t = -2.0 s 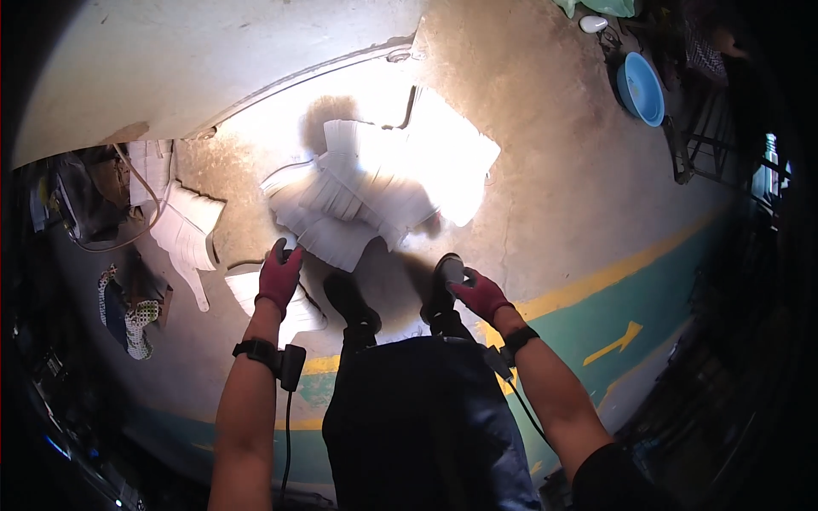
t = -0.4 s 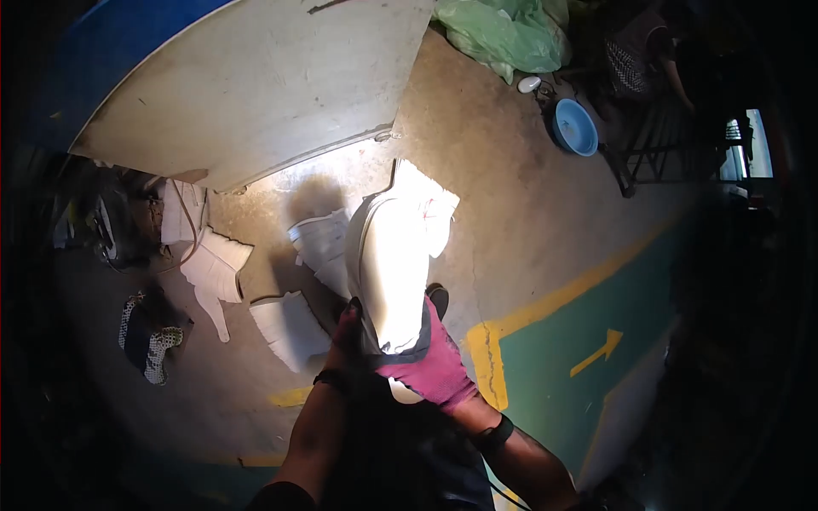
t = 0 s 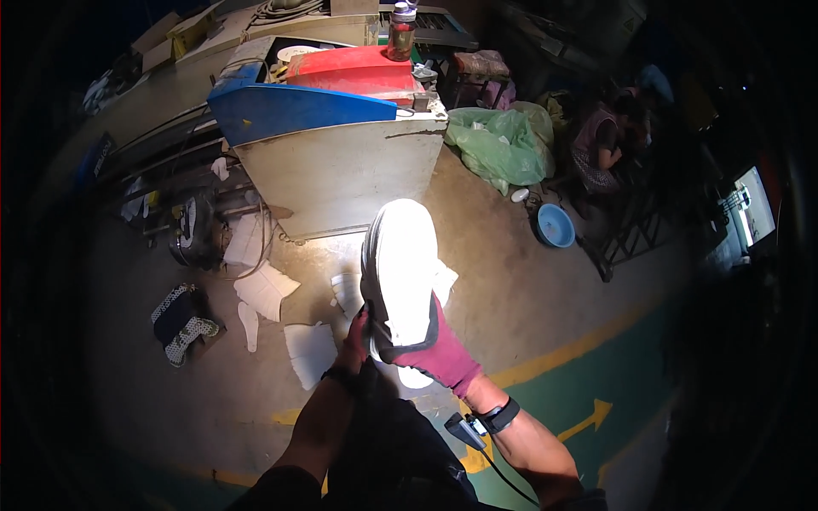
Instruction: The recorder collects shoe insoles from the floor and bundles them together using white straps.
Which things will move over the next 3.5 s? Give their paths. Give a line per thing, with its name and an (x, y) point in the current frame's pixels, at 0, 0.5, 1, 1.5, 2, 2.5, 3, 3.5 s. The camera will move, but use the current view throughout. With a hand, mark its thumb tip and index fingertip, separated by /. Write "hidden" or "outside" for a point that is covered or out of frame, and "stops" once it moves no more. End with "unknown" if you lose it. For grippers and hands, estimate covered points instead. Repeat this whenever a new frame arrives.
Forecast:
strapped bundle of white insoles: (400, 278) (329, 391) (184, 456) (135, 420) (88, 328) (103, 329) (103, 350) (108, 352)
left hand: (368, 307)/(382, 302) (303, 402)/(322, 389) (185, 475)/(193, 461) (141, 456)/(136, 443) (65, 383)/(61, 357) (65, 366)/(69, 339) (70, 372)/(74, 356) (67, 372)/(76, 348)
right hand: (388, 352)/(414, 280) (334, 504)/(336, 426) outside/(191, 460) (160, 447)/(152, 419) (124, 312)/(126, 308) (156, 360)/(158, 352) (148, 398)/(157, 381) (154, 407)/(172, 391)

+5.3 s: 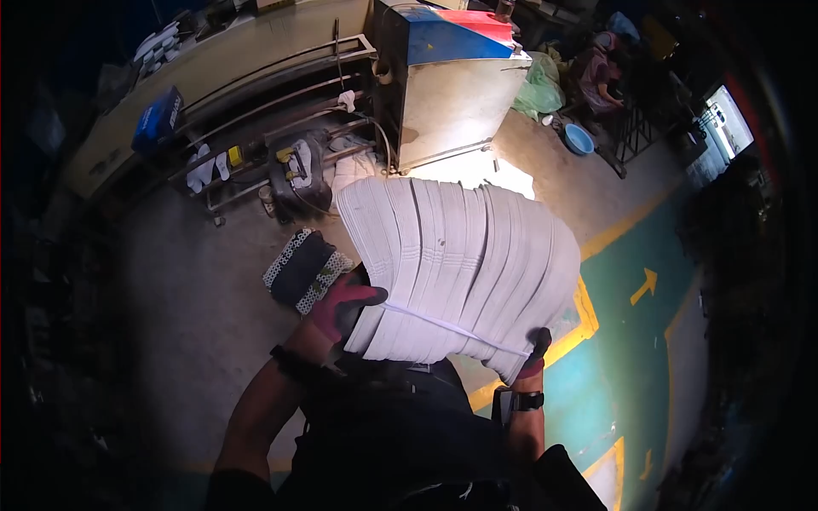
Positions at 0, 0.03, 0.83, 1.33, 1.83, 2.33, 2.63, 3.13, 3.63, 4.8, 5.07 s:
strapped bundle of white insoles: (454, 271) (457, 269) (519, 240) (530, 244) (538, 247) (541, 250) (531, 252) (515, 253) (429, 270) (215, 248) (215, 248)
left hand: (380, 291)/(399, 264) (385, 288)/(404, 263) (486, 245)/(480, 227) (490, 244)/(480, 221) (495, 244)/(483, 215) (485, 245)/(478, 223) (453, 230)/(467, 215) (430, 252)/(440, 234) (378, 339)/(365, 303) (264, 333)/(269, 340) (237, 311)/(241, 316)
right hand: (536, 330)/(514, 315) (536, 328)/(518, 316) (593, 316)/(575, 282) (592, 318)/(587, 289) (590, 305)/(589, 278) (585, 309)/(589, 281) (576, 324)/(582, 295) (573, 314)/(579, 284) (514, 296)/(505, 266) (420, 303)/(430, 309) (341, 256)/(352, 264)

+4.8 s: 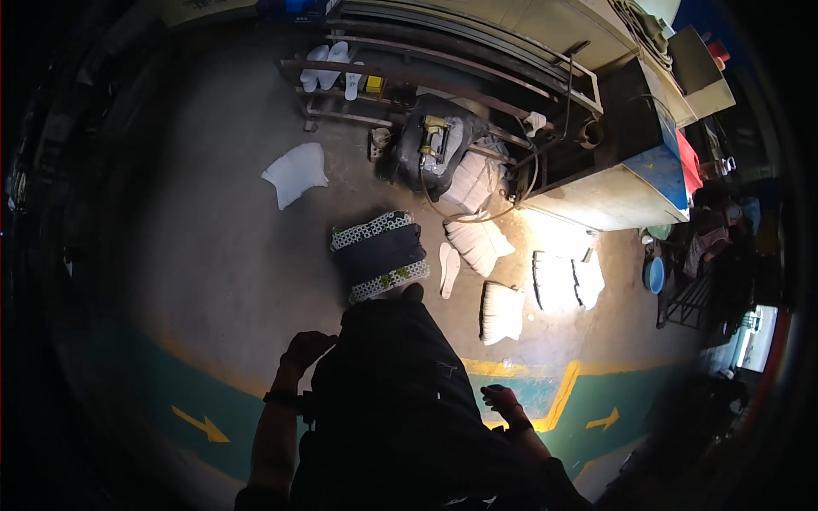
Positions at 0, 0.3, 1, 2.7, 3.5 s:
yellow staple box: (374, 84) (374, 84) (374, 84) (347, 174) (346, 195)
left hand: (332, 340)/(330, 342) (320, 317)/(319, 319) (241, 190)/(246, 197) (340, 183)/(344, 172) (332, 193)/(336, 188)
right hand: (482, 388)/(483, 392) (460, 326)/(459, 331) (358, 272)/(356, 269) (357, 195)/(361, 168) (355, 202)/(358, 183)

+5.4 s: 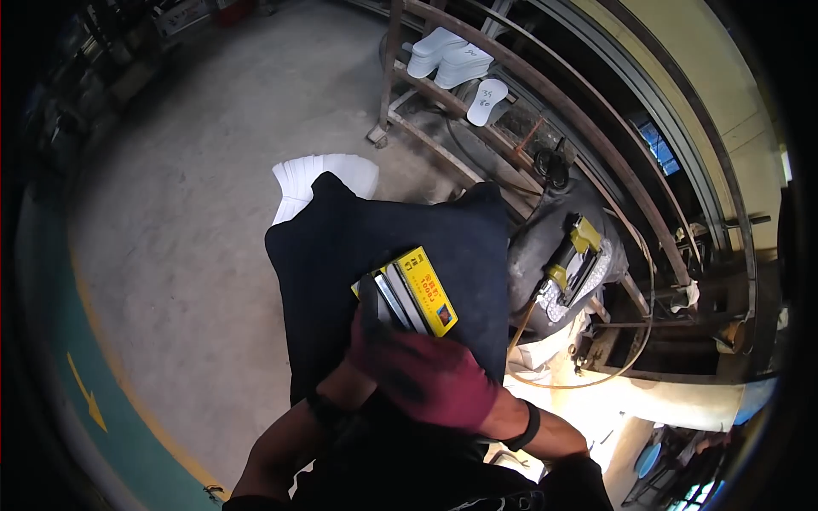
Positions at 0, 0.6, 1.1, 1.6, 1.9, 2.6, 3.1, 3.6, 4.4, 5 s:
yellow staple box: (409, 296) (417, 295) (392, 288) (401, 284) (406, 280) (400, 289) (362, 296) (349, 311) (353, 420) (358, 410)
bunch of metal staple strips: (396, 300) (401, 314) (403, 305) (400, 293) (413, 295) (496, 294) (515, 299) (523, 287) (478, 217) (484, 209)
bunch of metal staple strips: hidden hidden hidden hidden hidden (402, 292) (378, 310) hidden hidden hidden
left hand: (364, 279)/(407, 268) (365, 291)/(406, 275) (362, 296)/(398, 270) (371, 283)/(402, 270) (379, 293)/(399, 274) (385, 284)/(399, 274) (365, 285)/(377, 276) (355, 285)/(370, 280) (321, 350)/(351, 336) (334, 357)/(364, 346)
right hand: (415, 377)/(410, 337) (403, 339)/(426, 292) (399, 334)/(433, 278) (398, 316)/(424, 261) (405, 316)/(429, 267) (508, 273)/(485, 247) (532, 291)/(512, 250) (526, 280)/(512, 260) (487, 225)/(488, 221) (497, 208)/(500, 206)

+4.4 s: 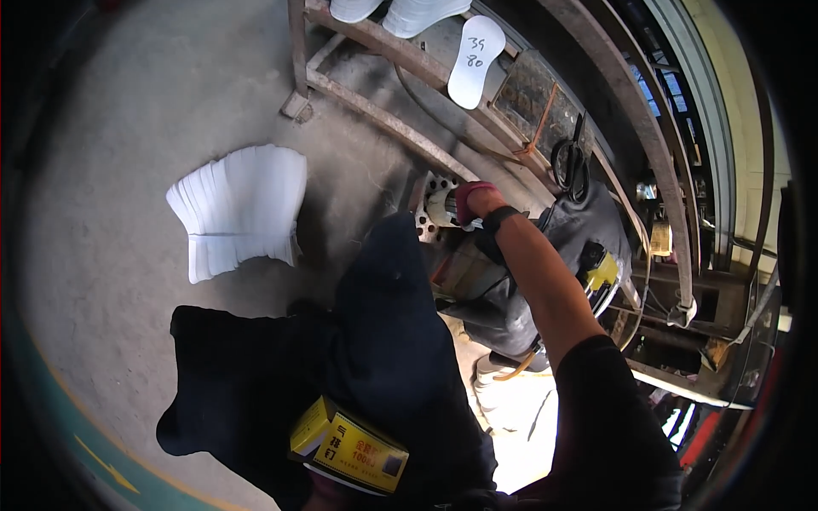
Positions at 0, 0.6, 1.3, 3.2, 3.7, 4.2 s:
yellow staple box: (349, 447) (350, 436) (330, 359) (267, 485) (267, 485) hidden
bunch of metal staple strips: (451, 204) (462, 203) (467, 217) stops
bunch of metal staple strips: hidden hidden (324, 468) (463, 471) (408, 499) (508, 219)
left hand: (300, 433)/(327, 417) (317, 441)/(344, 422) (348, 482)/(302, 440) outside/(224, 505) outside/(394, 489) (466, 193)/(404, 79)
right hand: (464, 214)/(464, 205) (480, 200)/(482, 191) outside/(362, 501) (460, 480)/(430, 476) (442, 480)/(413, 463) (520, 224)/(514, 218)

